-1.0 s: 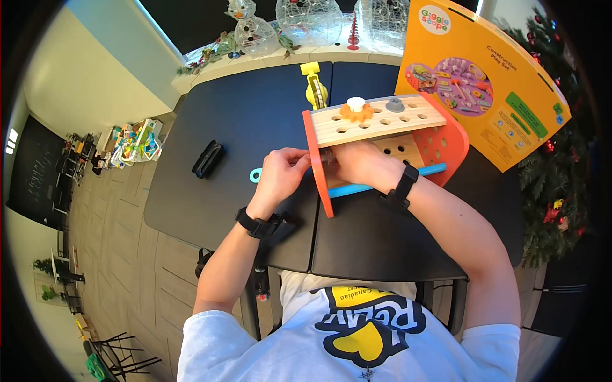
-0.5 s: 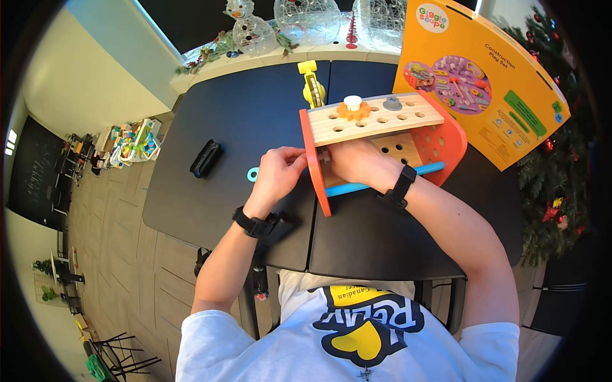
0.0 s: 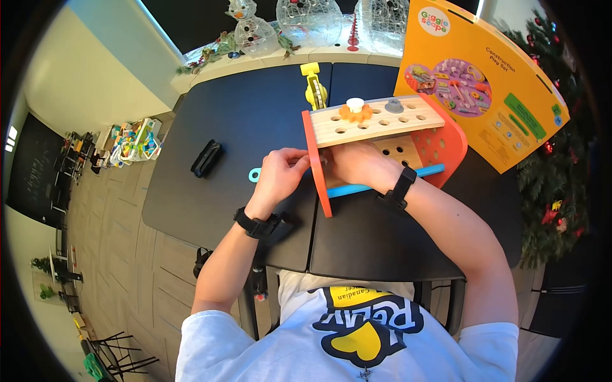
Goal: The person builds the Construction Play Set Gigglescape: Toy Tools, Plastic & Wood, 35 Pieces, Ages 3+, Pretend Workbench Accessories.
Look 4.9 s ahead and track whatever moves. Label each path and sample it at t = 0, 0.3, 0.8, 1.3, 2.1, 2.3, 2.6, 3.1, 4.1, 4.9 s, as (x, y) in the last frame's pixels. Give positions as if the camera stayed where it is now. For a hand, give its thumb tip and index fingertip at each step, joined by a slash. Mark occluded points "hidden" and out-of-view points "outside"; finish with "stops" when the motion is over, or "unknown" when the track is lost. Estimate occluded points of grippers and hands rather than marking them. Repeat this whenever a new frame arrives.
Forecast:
wooden toy workbench with orange sides: (382, 143) (382, 143) (382, 143) (382, 143) (382, 143) (382, 143) (382, 143) (382, 143) (382, 141) (383, 123)
left hand: (308, 157)/(307, 155) (308, 157)/(307, 154) (309, 158)/(307, 155) (308, 158)/(309, 155) (310, 157)/(307, 155) (311, 157)/(308, 155) (311, 157)/(308, 156) (313, 156)/(309, 155) (307, 147)/(306, 149) (322, 120)/(317, 102)
right hand: (331, 160)/(328, 151) (332, 159)/(330, 151) (328, 160)/(326, 151) (329, 158)/(327, 151) (328, 159)/(328, 153) (328, 159)/(327, 153) (328, 160)/(327, 151) (328, 160)/(326, 148) (373, 167)/(362, 152) (453, 107)/(434, 92)

